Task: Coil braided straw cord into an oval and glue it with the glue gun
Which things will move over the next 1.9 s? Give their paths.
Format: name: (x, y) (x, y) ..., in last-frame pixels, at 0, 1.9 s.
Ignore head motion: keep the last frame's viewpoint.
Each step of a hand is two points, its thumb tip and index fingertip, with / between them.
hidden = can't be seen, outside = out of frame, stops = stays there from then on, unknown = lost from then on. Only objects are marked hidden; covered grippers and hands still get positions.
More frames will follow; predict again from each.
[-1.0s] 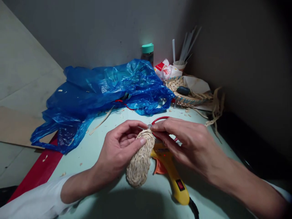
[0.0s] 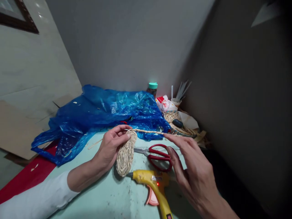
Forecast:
oval coil of braided straw cord: (126, 153) (114, 140)
yellow glue gun: (155, 181) (169, 146)
left hand: (134, 133)/(131, 129) (120, 121)/(120, 117)
right hand: (172, 150)/(166, 138) (154, 152)/(150, 162)

